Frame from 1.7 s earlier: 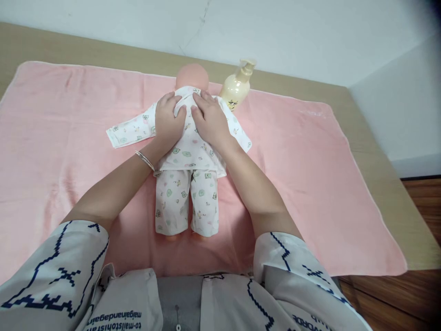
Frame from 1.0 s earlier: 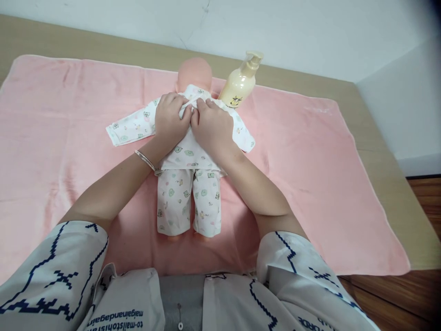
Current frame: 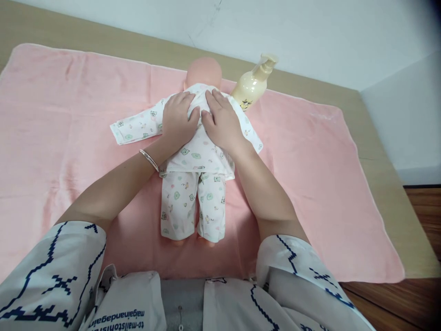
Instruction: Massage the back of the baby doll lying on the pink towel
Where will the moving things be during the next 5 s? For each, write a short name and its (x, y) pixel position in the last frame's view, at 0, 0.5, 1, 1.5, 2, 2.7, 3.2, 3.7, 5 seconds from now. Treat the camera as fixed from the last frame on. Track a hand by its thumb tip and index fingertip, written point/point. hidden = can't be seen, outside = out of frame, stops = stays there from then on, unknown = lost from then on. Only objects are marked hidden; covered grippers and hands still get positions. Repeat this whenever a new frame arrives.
right hand: (202, 109)/(203, 94) (202, 108)/(202, 92) (204, 107)/(207, 99) (205, 106)/(206, 110) (203, 108)/(202, 95) (203, 108)/(210, 103) (202, 108)/(207, 93) (205, 110)/(212, 103) (202, 110)/(205, 105)

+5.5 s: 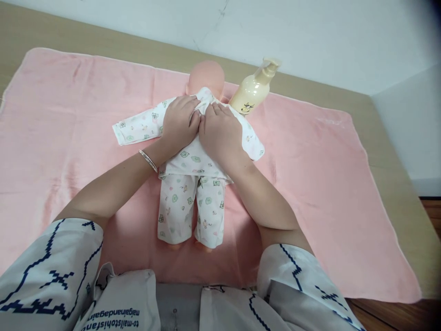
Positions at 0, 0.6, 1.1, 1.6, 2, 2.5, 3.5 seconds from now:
left hand: (202, 109)/(203, 104) (202, 109)/(205, 106) (202, 109)/(204, 102) (203, 108)/(198, 101) (195, 105)/(194, 97) (190, 103)/(194, 97) (232, 90)/(234, 94)
right hand: (202, 111)/(202, 105) (203, 111)/(203, 107) (201, 108)/(201, 102) (204, 110)/(206, 102) (207, 109)/(209, 86) (205, 112)/(201, 91) (278, 64)/(286, 23)

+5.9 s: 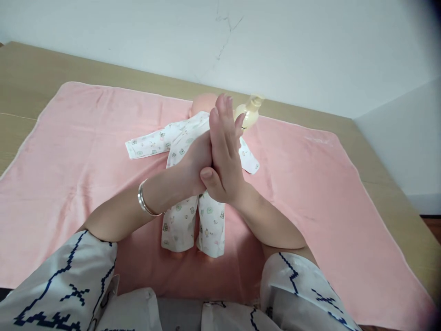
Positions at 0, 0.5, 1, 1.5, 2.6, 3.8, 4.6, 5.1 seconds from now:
left hand: (201, 110)/(217, 107) (197, 97)/(235, 103) unknown
right hand: (201, 165)/(210, 105) (182, 223)/(201, 147) unknown

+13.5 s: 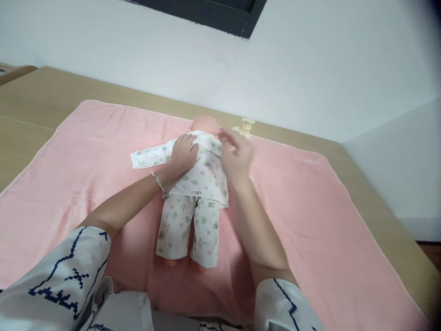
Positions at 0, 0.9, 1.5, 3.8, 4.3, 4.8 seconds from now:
left hand: (195, 145)/(198, 140) (185, 120)/(200, 126) (210, 111)/(229, 115) unknown

